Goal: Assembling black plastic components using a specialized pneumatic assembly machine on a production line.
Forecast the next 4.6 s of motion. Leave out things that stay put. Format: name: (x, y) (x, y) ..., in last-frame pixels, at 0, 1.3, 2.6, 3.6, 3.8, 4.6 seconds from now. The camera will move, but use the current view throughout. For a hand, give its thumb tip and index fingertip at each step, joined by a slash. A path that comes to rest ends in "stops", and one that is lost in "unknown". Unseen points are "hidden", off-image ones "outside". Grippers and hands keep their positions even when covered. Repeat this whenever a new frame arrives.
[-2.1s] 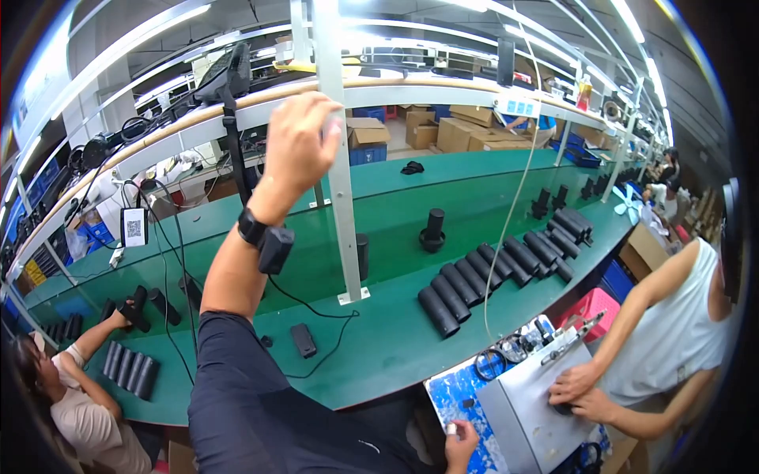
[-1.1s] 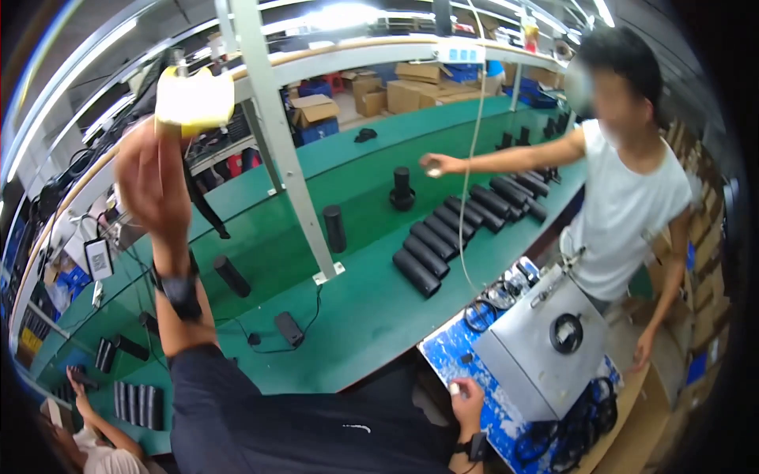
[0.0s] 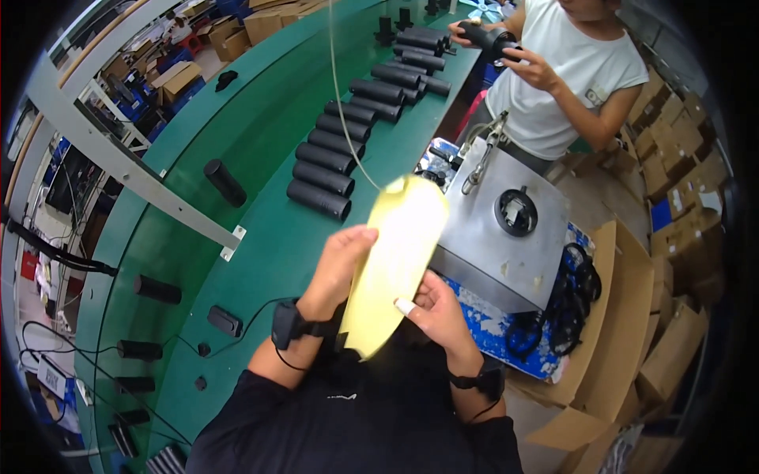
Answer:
yellow backing sheet: (391, 263) (388, 196) (401, 189) (288, 137) (251, 82) hidden
small black adhesive patch: (349, 353) (388, 293) hidden hidden hidden hidden
left hand: (373, 232)/(387, 232) (379, 278)/(399, 285) (381, 281)/(395, 292) (278, 199)/(285, 192) (225, 160)/(246, 148) unknown
right hand: (399, 302)/(398, 281) (411, 294)/(402, 283) (403, 293)/(402, 288) (420, 314)/(424, 311) (417, 311)/(422, 308) (412, 311)/(417, 309)

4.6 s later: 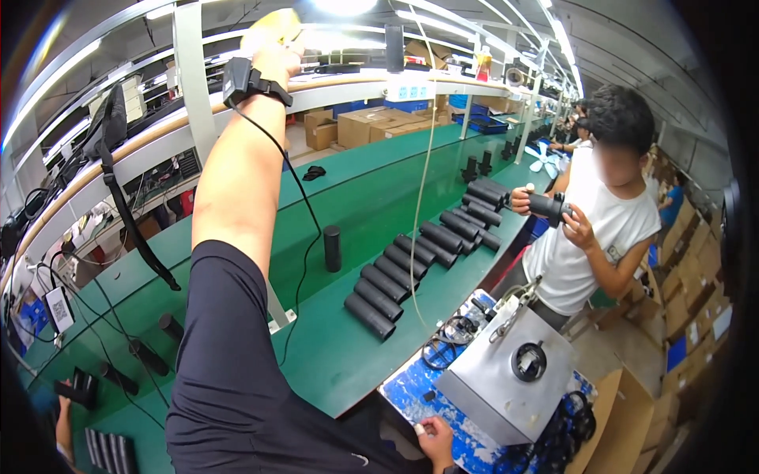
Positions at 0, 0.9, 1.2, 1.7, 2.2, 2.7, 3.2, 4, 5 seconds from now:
black tube with fitted collar: (547, 207) (547, 207) (547, 207) (547, 207) (545, 204) (466, 255) (404, 306) (401, 311) (397, 315)
black perforated tube: (332, 248) (339, 249) (324, 321) (373, 323) stops
left hand: (270, 30)/(291, 27) (333, 231)/(333, 223) (307, 287)/(308, 293) (448, 307)/(447, 298) (541, 189)/(546, 203) (457, 248)/(474, 247) (405, 318)/(401, 287) (413, 317)/(401, 295) (418, 318)/(403, 298)
right hand: (418, 426)/(422, 426) (420, 425)/(424, 423) (418, 424)/(422, 422) (418, 427)/(422, 424) (417, 424)/(420, 419) (417, 431)/(420, 427) (440, 366)/(444, 362) (430, 356)/(436, 350) unknown

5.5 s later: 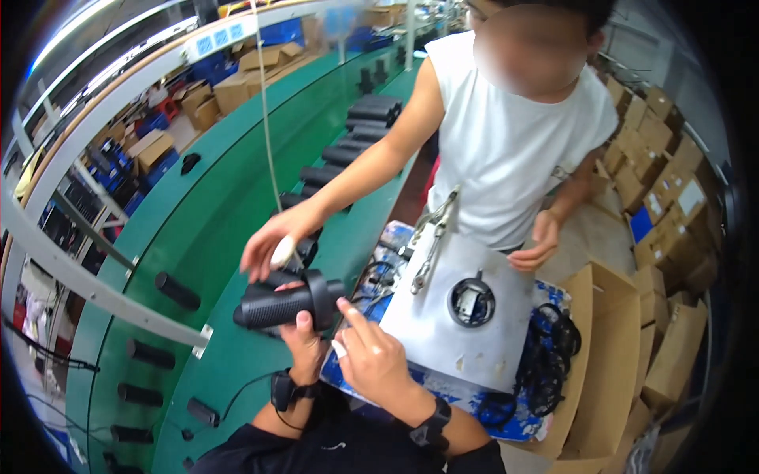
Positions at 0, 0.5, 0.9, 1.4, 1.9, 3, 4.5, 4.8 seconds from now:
black tube with fitted collar: (291, 303) (257, 182) stops
black perforated tube: (260, 331) (260, 331) (260, 331) (260, 331) (260, 331) (260, 331) (467, 340) (475, 349)
small black adhesive patch: hidden (379, 359) (451, 350) (494, 323) (492, 334) (391, 390) (390, 304) (412, 319)
left hand: (304, 318)/(289, 286) (273, 262)/(264, 237) (402, 359)/(401, 356) (466, 321)/(471, 313) (355, 376)/(359, 369) (379, 395)/(384, 392) (404, 366)/(392, 317) (418, 367)/(417, 322)
right hand: (349, 346)/(348, 339) (394, 363)/(399, 360) (458, 360)/(463, 353) (498, 335)/(499, 328) (496, 351)/(499, 346) (396, 405)/(401, 397) (484, 336)/(483, 302) (480, 341)/(491, 311)

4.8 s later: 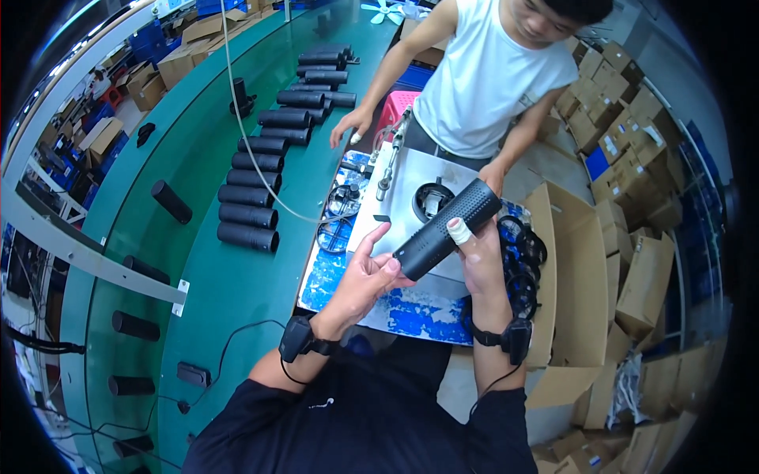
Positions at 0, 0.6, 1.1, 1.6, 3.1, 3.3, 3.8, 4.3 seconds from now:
black perforated tube: (446, 230) (502, 258) (517, 272) (508, 249) (445, 190) stops
small black adhesive patch: (382, 218) (442, 206) (471, 205) (382, 197) (344, 224) (340, 225) (334, 194) (325, 208)
left hand: (396, 260)/(386, 225) (459, 251)/(436, 208) (494, 249)/(474, 213) (403, 234)/(390, 207) (360, 260)/(351, 232) (357, 260)/(348, 232) (352, 235)/(340, 203) (344, 245)/(329, 213)
right hand: (449, 222)/(454, 200) (515, 261)/(509, 249) (517, 273)/(518, 266) (516, 247)/(520, 242) (435, 211)/(445, 183) (426, 206)/(444, 179) (439, 211)/(445, 183) (436, 209)/(450, 184)

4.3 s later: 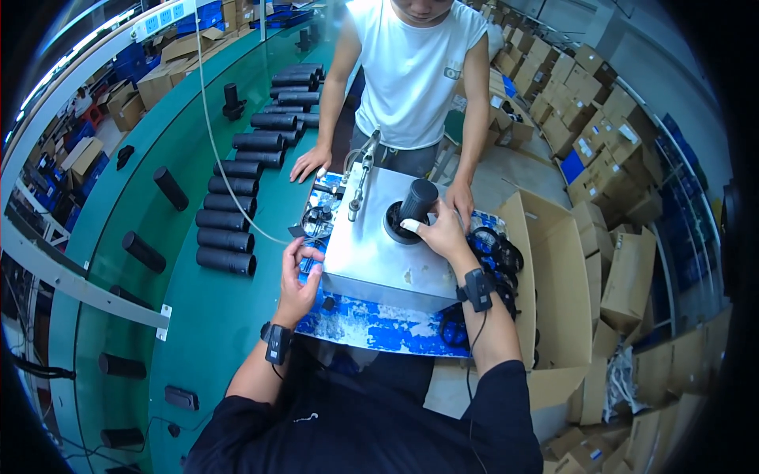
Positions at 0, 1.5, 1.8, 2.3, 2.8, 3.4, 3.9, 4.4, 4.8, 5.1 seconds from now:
black perforated tube: (415, 206) (413, 207) (413, 206) (470, 165) (368, 279) (336, 277) (257, 243) (248, 237) stops
black plastic ring: (404, 223) (404, 223) (404, 223) (436, 172) (356, 311) (334, 299) (267, 260) (259, 255) stops
small black adhesive patch: (296, 231) hidden hidden (267, 233) (316, 275) hidden hidden hidden hidden hidden
left hand: (318, 266)/(301, 236) (321, 194)/(310, 174) (322, 185)/(311, 165) (293, 278)/(274, 243) (340, 331)/(322, 280) (310, 311)/(316, 282) (263, 282)/(261, 261) (258, 275)/(252, 259) stops
right hand: (406, 226)/(418, 200) (403, 220)/(418, 204) (402, 220)/(416, 202) (466, 164)/(472, 154) (360, 280)/(365, 250) (336, 248)/(329, 244) (303, 294)/(301, 273) (292, 280)/(280, 266) (291, 277)/(284, 266) (292, 281)/(286, 271)

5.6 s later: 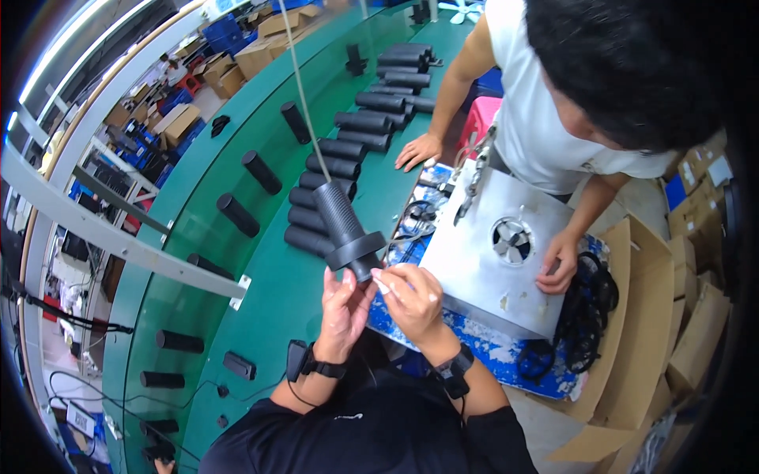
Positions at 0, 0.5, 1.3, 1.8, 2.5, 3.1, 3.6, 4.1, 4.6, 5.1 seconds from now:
black perforated tube: (346, 231) (330, 251) (212, 198) (264, 135) stops
black plastic ring: (356, 250) (339, 266) (223, 209) (271, 147) stops
small black adhesive patch: hidden hidden (254, 256) (271, 265) (265, 270) (265, 264) (265, 265) (268, 259) stops
black perforated tube: (295, 122) (295, 122) (295, 122) (295, 122) (302, 124) (355, 135) (317, 146) stops
black perforated tube: (262, 172) (262, 172) (262, 172) (262, 172) (262, 172) (262, 172) (270, 155) (340, 153) (318, 159) (318, 159)
black perforated tube: (238, 214) (238, 214) (238, 214) (238, 214) (238, 214) (238, 214) (238, 214) (238, 214) (252, 189) (311, 180)
left hand: (348, 273)/(351, 251) (338, 285)/(323, 259) (293, 269)/(265, 254) (298, 277)/(275, 266) (293, 283)/(269, 271) (293, 276)/(270, 265) (293, 276)/(272, 266) (295, 271)/(275, 261) stops
right hand: (386, 283)/(380, 274) (364, 301)/(361, 289) (264, 192)/(274, 150) (281, 131)/(285, 109) (303, 108)/(309, 96) (376, 122)/(391, 125) (279, 142)/(282, 129) (370, 140)/(383, 150) (268, 169)/(275, 155) (348, 157)/(363, 158)

